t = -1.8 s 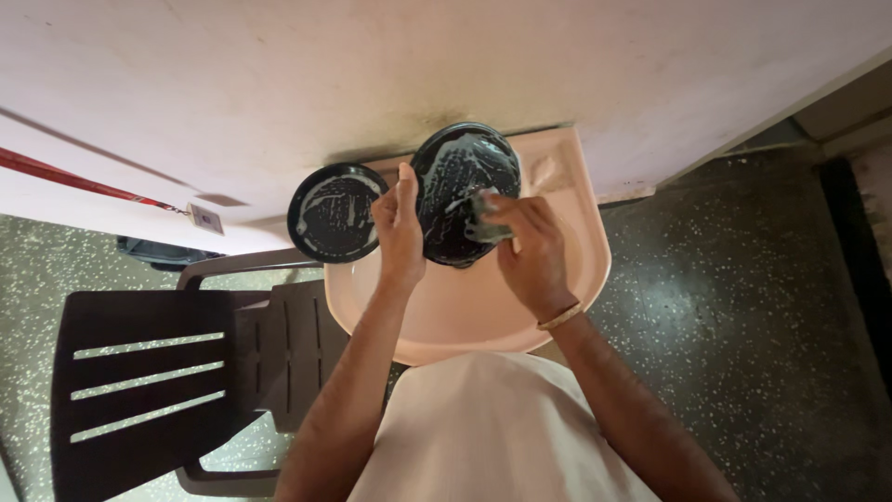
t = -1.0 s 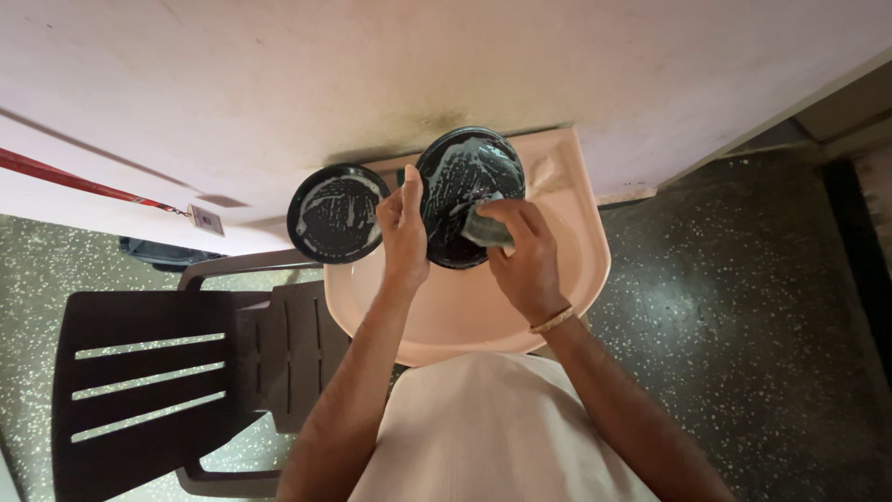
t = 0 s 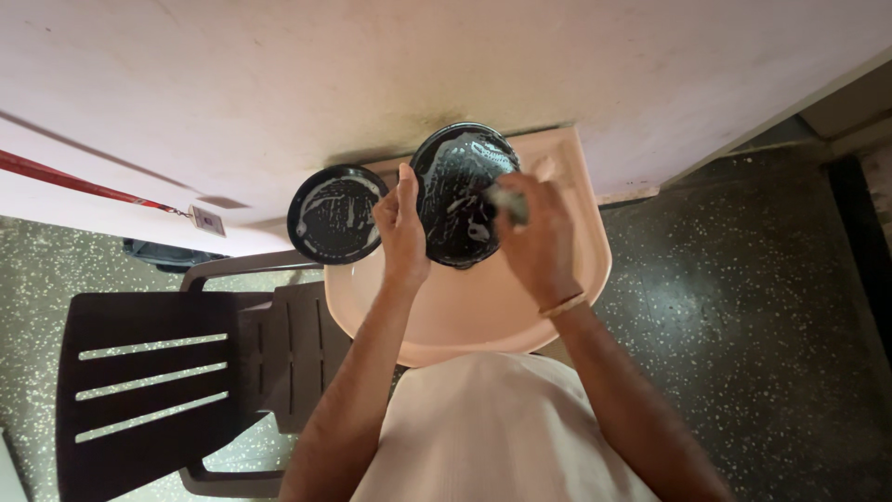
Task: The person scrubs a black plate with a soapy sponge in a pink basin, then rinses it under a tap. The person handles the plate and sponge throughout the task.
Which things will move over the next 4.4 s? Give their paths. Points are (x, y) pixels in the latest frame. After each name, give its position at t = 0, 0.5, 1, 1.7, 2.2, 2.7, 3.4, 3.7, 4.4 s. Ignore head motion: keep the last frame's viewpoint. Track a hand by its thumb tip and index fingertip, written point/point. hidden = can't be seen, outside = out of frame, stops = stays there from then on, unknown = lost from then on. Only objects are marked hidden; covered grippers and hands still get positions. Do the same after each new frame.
black plate: (463, 192) (461, 193) (461, 194) (470, 204) (461, 201) (462, 203) (457, 212) (459, 220) (460, 198)
green scouring sponge: (507, 202) (490, 210) (488, 204) (533, 186) (497, 186) (481, 199) (487, 179) (485, 171) (527, 179)
left hand: (403, 171)/(404, 214) (407, 173)/(405, 218) (423, 173)/(421, 216) (420, 171)/(411, 218) (419, 170)/(413, 217) (420, 171)/(415, 217) (424, 170)/(421, 216) (432, 171)/(429, 208) (409, 161)/(400, 208)
right hand: (497, 210)/(501, 179) (485, 215)/(502, 180) (488, 210)/(501, 171) (520, 187)/(544, 154) (496, 186)/(514, 162) (488, 199)/(502, 174) (476, 185)/(490, 157) (472, 179)/(489, 158) (518, 174)/(543, 150)

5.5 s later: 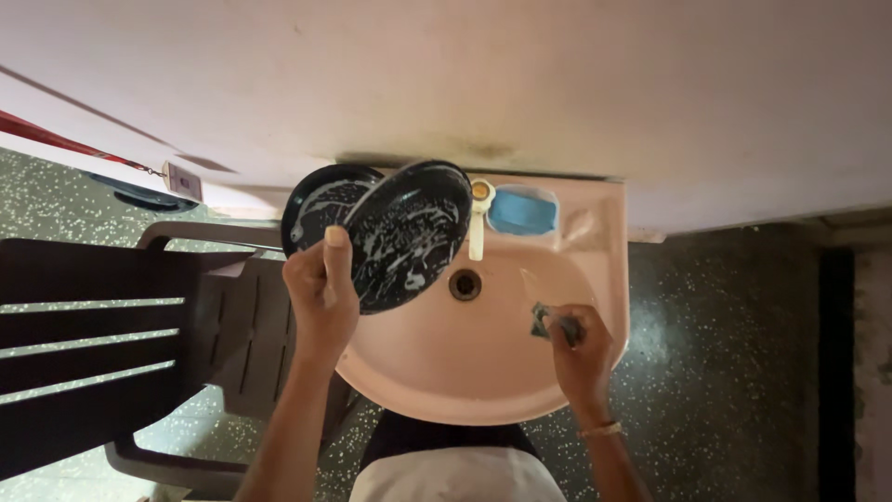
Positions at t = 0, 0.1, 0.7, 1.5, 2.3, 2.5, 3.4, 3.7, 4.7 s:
black plate: (404, 237) (404, 238) (446, 253) (501, 320) (490, 310) (478, 306) (504, 323) (501, 339) (507, 341)
green scouring sponge: (552, 323) (550, 325) (555, 348) hidden hidden hidden hidden hidden hidden
white tap knob with gold cap: (481, 191) (481, 191) (481, 191) (484, 210) (480, 200) stops
left hand: (335, 230)/(325, 280) (335, 232)/(327, 286) (412, 277)/(416, 287) (464, 239)/(472, 217) (480, 216)/(479, 216) (446, 273)/(448, 280) (485, 276)/(485, 293) (485, 280)/(489, 288) (481, 264)/(479, 278)
right hand: (552, 319)/(557, 311) (552, 323)/(554, 313) (561, 308)/(533, 325) (527, 326)/(525, 330) (510, 319)/(518, 324) (503, 314)/(504, 310) (525, 342)/(534, 339) (535, 349)/(551, 350) (541, 353)/(556, 355)

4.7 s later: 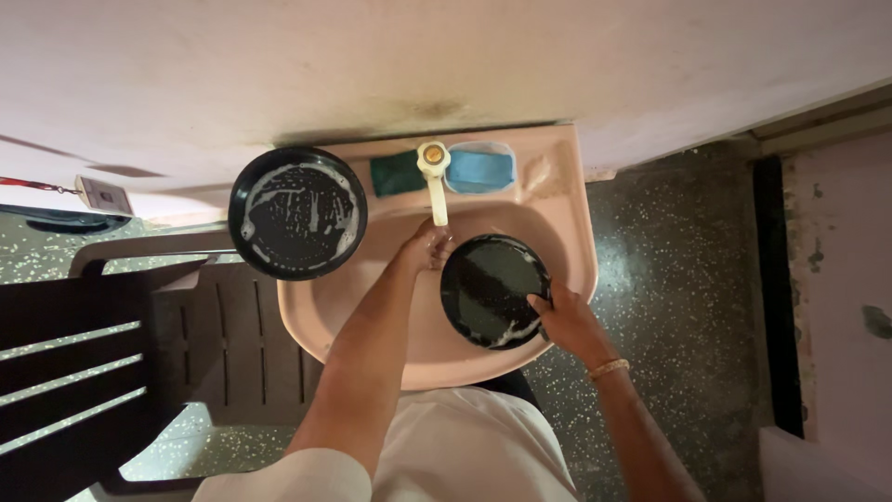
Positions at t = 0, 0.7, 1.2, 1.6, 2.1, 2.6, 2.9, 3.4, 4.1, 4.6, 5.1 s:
black plate: (495, 290) (494, 289) (490, 291) (494, 288) (491, 289) (493, 296) (491, 296) (447, 274) (416, 277) stops
left hand: (450, 217)/(451, 232) (446, 221)/(442, 232) (444, 224)/(443, 227) (455, 230)/(449, 236) (457, 219)/(451, 226) (448, 237)/(450, 236) (455, 230)/(456, 234) (420, 226)/(416, 247) (370, 242)/(364, 235) (374, 245)/(369, 254) (371, 247)/(363, 246)
right hand: (531, 295)/(545, 294) (530, 295)/(545, 295) (525, 296)/(539, 293) (527, 292)/(542, 294) (528, 293)/(543, 294) (530, 301)/(543, 296) (529, 300)/(544, 298) (482, 266)/(481, 262) (425, 226)/(421, 237) (416, 228)/(420, 233) (431, 228)/(417, 224)

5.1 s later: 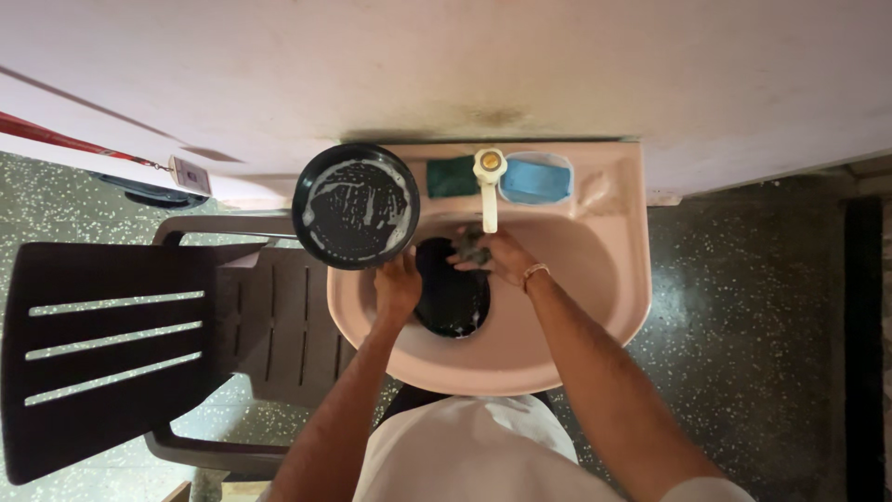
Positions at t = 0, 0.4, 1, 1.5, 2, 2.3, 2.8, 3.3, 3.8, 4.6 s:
black plate: (449, 287) (448, 288) (447, 288) (445, 292) (445, 290) (445, 292) (444, 298) (477, 279) (498, 273) (491, 279)
green scouring sponge: (471, 251) (480, 257) (475, 251) (464, 239) (470, 249) (471, 254) (474, 255) (501, 250) (603, 222) (611, 235)
left hand: (412, 248)/(405, 246) (412, 251)/(408, 259) (408, 252)/(406, 248) (408, 254)/(405, 257) (407, 253)/(404, 256) (407, 254)/(404, 265) (405, 257)/(404, 268) (434, 238)/(434, 265) (455, 239)/(461, 248) (452, 241)/(455, 258)
right hand: (473, 238)/(460, 232) (471, 228)/(468, 244) (466, 243)/(452, 231) (460, 236)/(462, 233) (465, 237)/(463, 246) (467, 234)/(467, 242) (465, 236)/(462, 240) (510, 258)/(495, 241) (617, 243)/(602, 234) (504, 312)/(508, 296)

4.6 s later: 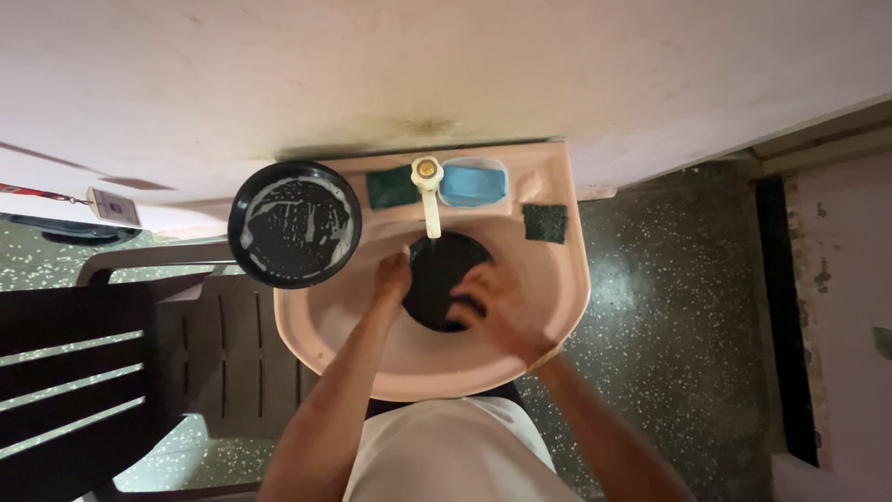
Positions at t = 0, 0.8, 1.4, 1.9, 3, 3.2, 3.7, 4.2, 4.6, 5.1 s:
black plate: (446, 280) (447, 285) (430, 273) (439, 283) (435, 281) (432, 283) (430, 292) stops
left hand: (403, 247)/(409, 264) (410, 264)/(406, 272) (386, 262)/(388, 260) (404, 262)/(398, 264) (393, 271)/(389, 260) (395, 274)/(386, 267) (408, 248)/(428, 248) (424, 242)/(418, 242) (444, 173)/(426, 176) (436, 205)/(428, 185)
right hand: (456, 309)/(458, 293) (480, 273)/(482, 270) (459, 258)/(463, 245) (474, 266)/(474, 254) (479, 317)/(460, 314) (440, 274)/(431, 276) (428, 243)/(427, 252) (429, 248)/(425, 253) (427, 250)/(419, 256) (449, 320)/(437, 311)

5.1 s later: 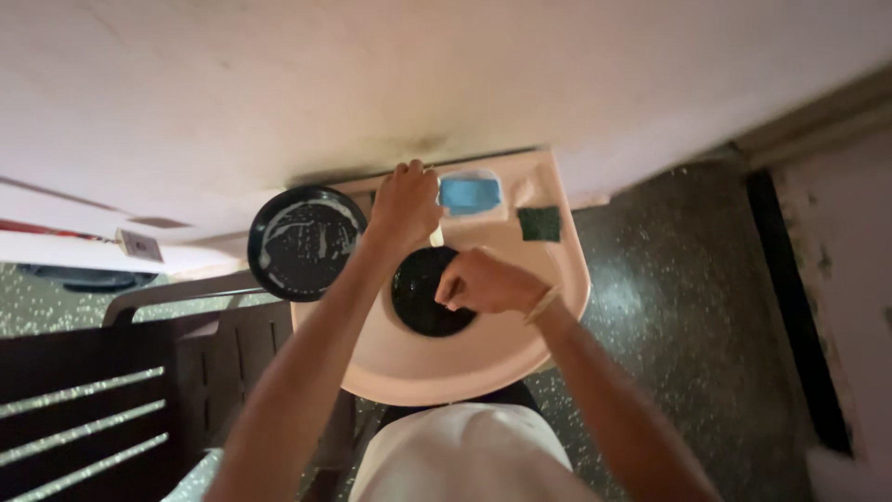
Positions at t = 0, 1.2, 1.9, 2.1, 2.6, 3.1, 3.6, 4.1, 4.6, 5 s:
black plate: hidden outside (795, 407) (791, 398) (726, 383) (572, 342) (523, 323) (477, 294) (461, 286) (461, 280)
white tap knob with gold cap: (428, 181) hidden hidden hidden hidden (458, 206) stops
left hand: (435, 206)/(427, 189) (636, 438)/(631, 433) (754, 411)/(735, 417) (748, 401)/(738, 412) (682, 391)/(672, 396) (543, 345)/(539, 355) (506, 323)/(500, 332) (457, 308)/(452, 313) (430, 304)/(424, 305) (426, 295)/(416, 299)
right hand: (456, 306)/(444, 299) (673, 437)/(665, 429) (799, 472)/(825, 465) (802, 457)/(829, 454) (780, 415)/(801, 414) (620, 355)/(628, 362) (563, 319)/(573, 318) (511, 296)/(516, 293) (490, 292)/(491, 270) (489, 282)/(493, 268)

